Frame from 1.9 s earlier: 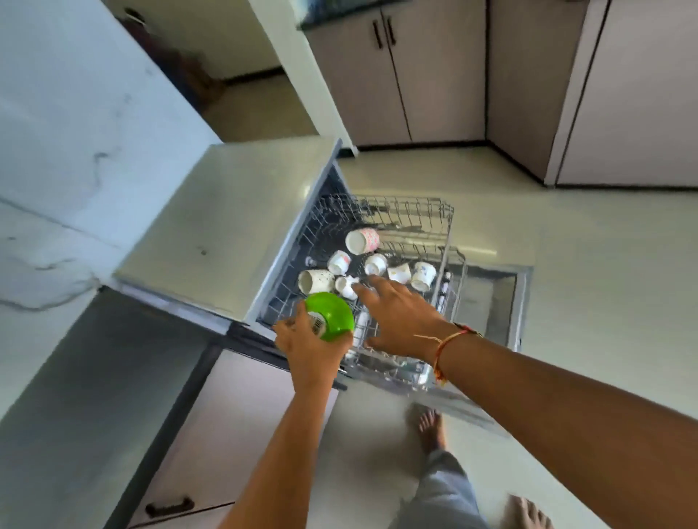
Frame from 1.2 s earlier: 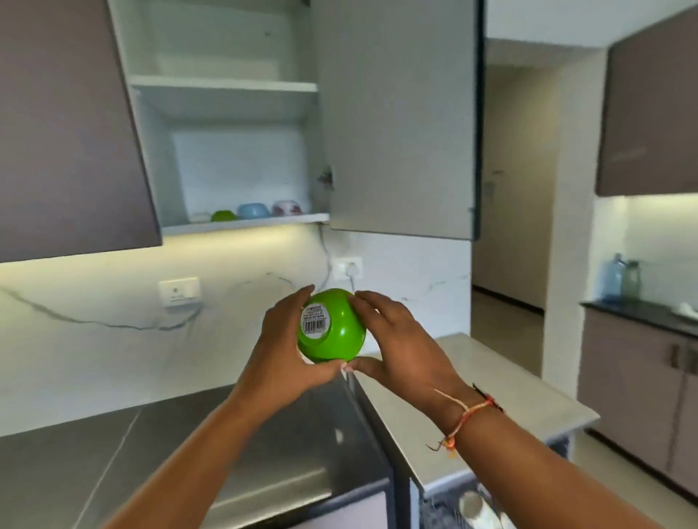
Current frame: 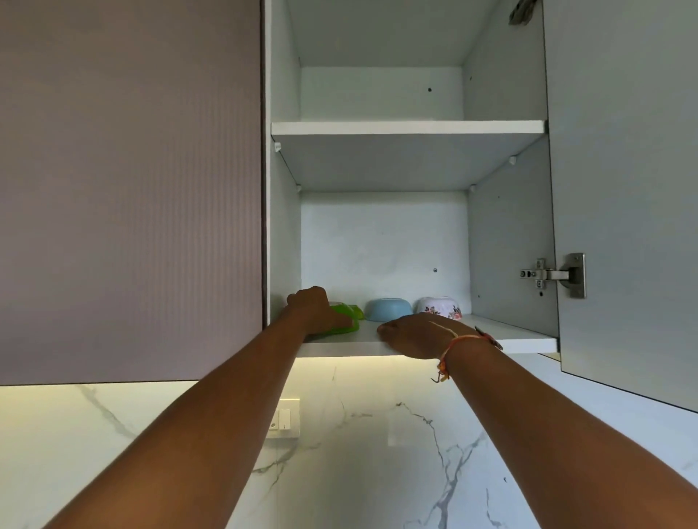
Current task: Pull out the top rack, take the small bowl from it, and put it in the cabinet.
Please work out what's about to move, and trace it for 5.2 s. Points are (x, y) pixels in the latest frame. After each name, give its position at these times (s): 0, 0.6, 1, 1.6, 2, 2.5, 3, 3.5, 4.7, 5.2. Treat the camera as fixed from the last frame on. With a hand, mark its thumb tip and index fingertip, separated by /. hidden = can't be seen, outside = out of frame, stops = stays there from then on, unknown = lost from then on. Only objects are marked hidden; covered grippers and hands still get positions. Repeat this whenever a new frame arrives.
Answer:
brown cabinet door with taped drawing: (627, 196) (627, 196) (627, 196) outside outside (512, 120) (433, 172) (443, 184) (455, 152) (455, 152)
plain brown cabinet door: (131, 191) (131, 191) (131, 191) (131, 191) (131, 191) (131, 191) (131, 191) (131, 191) outside (2, 51)
left hand: (354, 321)/(323, 307) (350, 308)/(324, 298) (429, 336)/(415, 280) unknown
right hand: (385, 324)/(394, 334) (379, 323)/(385, 335) (469, 323)/(492, 283) unknown

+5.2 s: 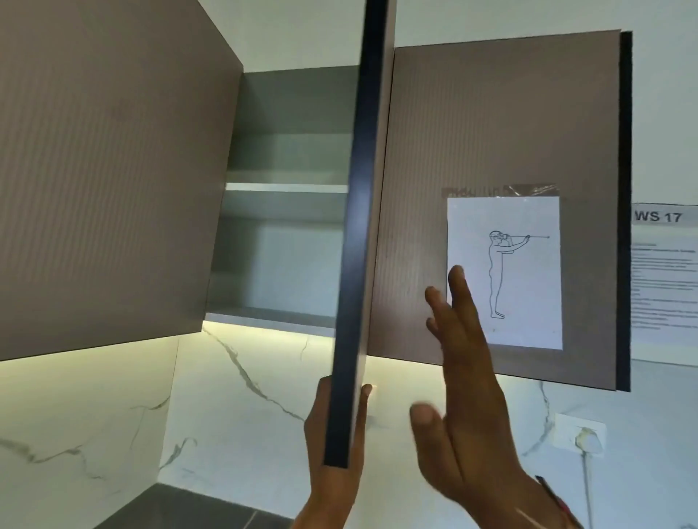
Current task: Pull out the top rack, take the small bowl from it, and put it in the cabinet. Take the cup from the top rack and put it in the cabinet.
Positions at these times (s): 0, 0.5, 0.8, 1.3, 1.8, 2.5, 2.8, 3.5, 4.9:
plain brown cabinet door: (347, 210) (453, 205) (469, 203) (475, 218) (469, 241) stops

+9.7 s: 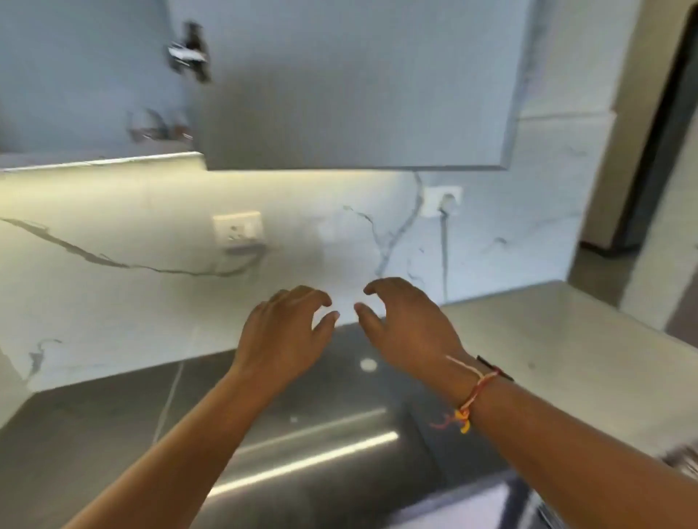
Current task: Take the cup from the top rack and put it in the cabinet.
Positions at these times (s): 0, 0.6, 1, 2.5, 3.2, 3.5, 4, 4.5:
rounded white cup with patterned rim: hidden outside outside outside outside (598, 435) (16, 164) (34, 87)
white cup with dark floral print: hidden outside outside outside outside (687, 406) (305, 218) (94, 101)
left hand: (336, 310)/(331, 299) outside outside outside/(669, 523) outside (552, 436)/(523, 382) (113, 197)/outside (75, 98)/(12, 68)
right hand: (358, 305)/(365, 289) outside outside outside outside (646, 436)/(658, 367) (264, 249)/(287, 178) (80, 115)/(100, 76)

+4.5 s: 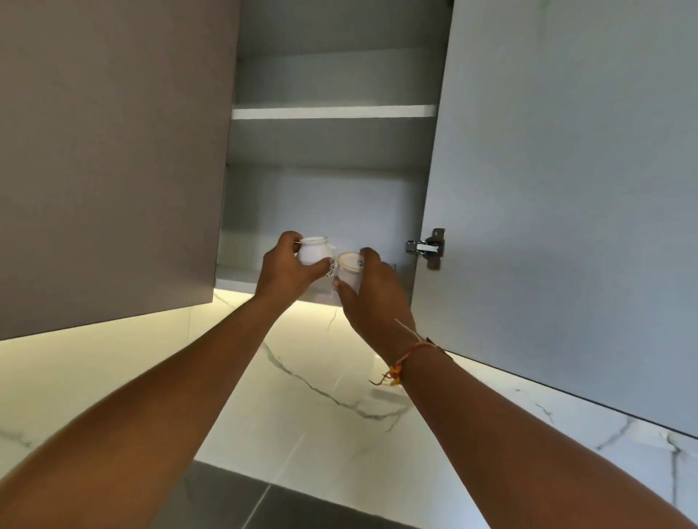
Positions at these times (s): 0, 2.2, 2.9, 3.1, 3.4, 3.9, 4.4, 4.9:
rounded white cup with patterned rim: (315, 255) (309, 262) (351, 291) stops
white cup with dark floral print: (349, 273) (385, 266) hidden hidden hidden hidden hidden hidden
left hand: (331, 261)/(305, 238) (325, 273)/(314, 278) outside/(417, 491) outside unknown
right hand: (336, 279)/(356, 253) (349, 278)/(359, 288) outside/(456, 496) outside unknown

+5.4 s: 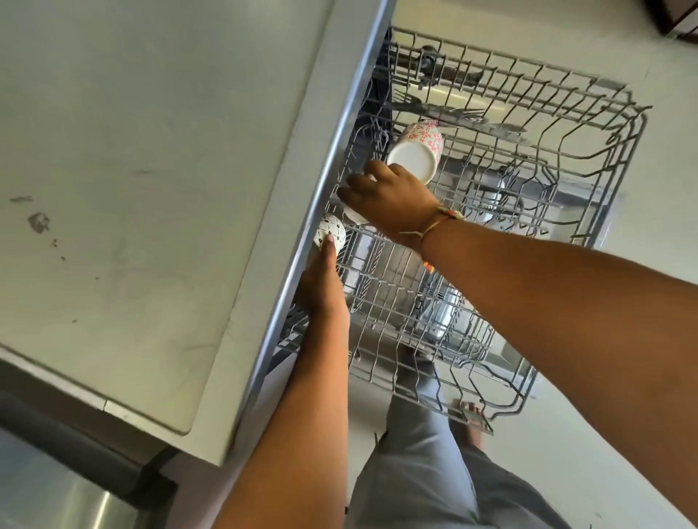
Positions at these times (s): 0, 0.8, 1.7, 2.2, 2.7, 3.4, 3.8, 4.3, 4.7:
cream mug with lattice pattern: (329, 233) outside hidden hidden hidden hidden hidden hidden hidden
small white cup with red print: (358, 207) outside hidden hidden hidden hidden hidden hidden hidden
left hand: (333, 244)/(305, 256) outside unknown
right hand: (370, 199)/(350, 188) outside unknown

